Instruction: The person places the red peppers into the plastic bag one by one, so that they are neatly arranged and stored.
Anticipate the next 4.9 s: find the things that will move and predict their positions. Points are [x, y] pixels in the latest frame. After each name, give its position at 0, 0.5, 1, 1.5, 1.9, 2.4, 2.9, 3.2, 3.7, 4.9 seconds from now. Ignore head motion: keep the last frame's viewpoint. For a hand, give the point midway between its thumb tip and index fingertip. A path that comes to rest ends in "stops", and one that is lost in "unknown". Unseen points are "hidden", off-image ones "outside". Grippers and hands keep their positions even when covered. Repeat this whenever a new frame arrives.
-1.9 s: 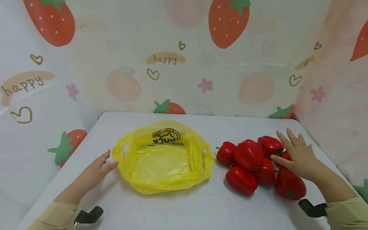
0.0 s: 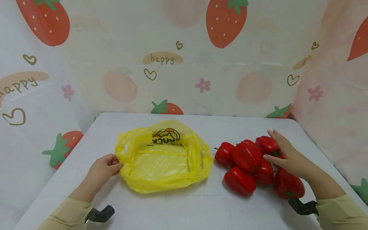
red bell pepper: [247, 156] [247, 156] [247, 156] [247, 156] [247, 156] [247, 156] [248, 155] [249, 154] [247, 149] [206, 138]
right hand: [258, 142] [251, 146] [246, 150] [243, 152] [243, 153] [244, 153] [245, 151] [246, 150] [244, 145] [205, 135]

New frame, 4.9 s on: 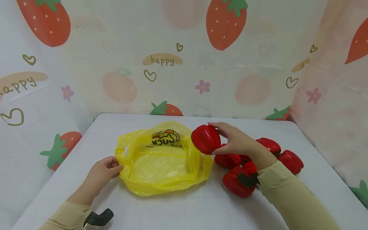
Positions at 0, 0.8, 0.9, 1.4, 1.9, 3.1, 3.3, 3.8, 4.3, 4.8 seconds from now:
red bell pepper: [206, 139] [174, 143] [170, 143] [156, 146] [148, 149] [144, 151] [143, 151] [144, 152] [142, 151] [142, 154]
right hand: [205, 137] [176, 140] [172, 140] [158, 142] [151, 146] [146, 147] stops

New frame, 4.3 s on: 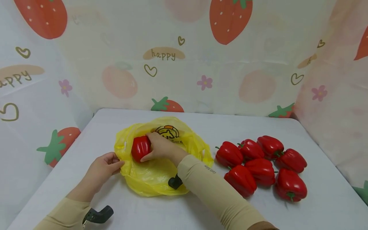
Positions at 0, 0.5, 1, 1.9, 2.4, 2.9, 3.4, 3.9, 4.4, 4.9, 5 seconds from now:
right hand: [144, 145] [146, 143] [151, 137] [173, 123] [188, 117] [204, 117] [220, 123] [231, 135] [233, 153] [236, 166] [236, 167]

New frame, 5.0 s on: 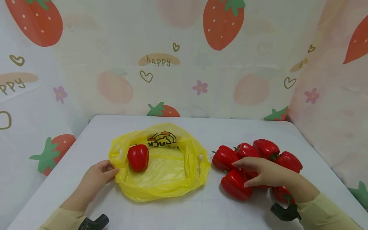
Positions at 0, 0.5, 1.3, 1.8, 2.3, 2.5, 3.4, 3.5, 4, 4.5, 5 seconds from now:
red bell pepper: [237, 185] [237, 185] [235, 188] [230, 187] [230, 188] [231, 189] [224, 191] [224, 191] [223, 190] stops
right hand: [232, 171] [233, 177] [231, 179] [226, 178] [228, 180] [228, 181] [222, 182] stops

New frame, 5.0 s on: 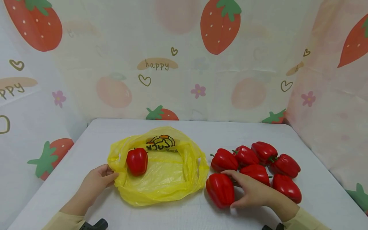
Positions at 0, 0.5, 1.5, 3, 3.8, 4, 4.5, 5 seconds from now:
red bell pepper: [220, 190] [225, 176] [212, 152] [167, 144] [155, 146] [154, 147] [155, 149] [155, 152]
right hand: [219, 183] [225, 172] [213, 150] [170, 142] [157, 143] [156, 143] [157, 145] [156, 147]

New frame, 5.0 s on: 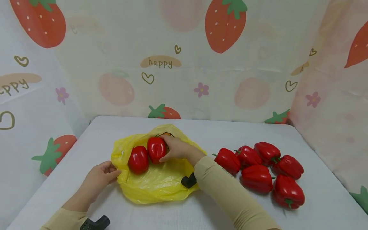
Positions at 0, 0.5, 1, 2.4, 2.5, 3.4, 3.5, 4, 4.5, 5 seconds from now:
right hand: [159, 146] [158, 147] [159, 146] [164, 140] [165, 140] [185, 136] [189, 135] [210, 133] [229, 137] [249, 142]

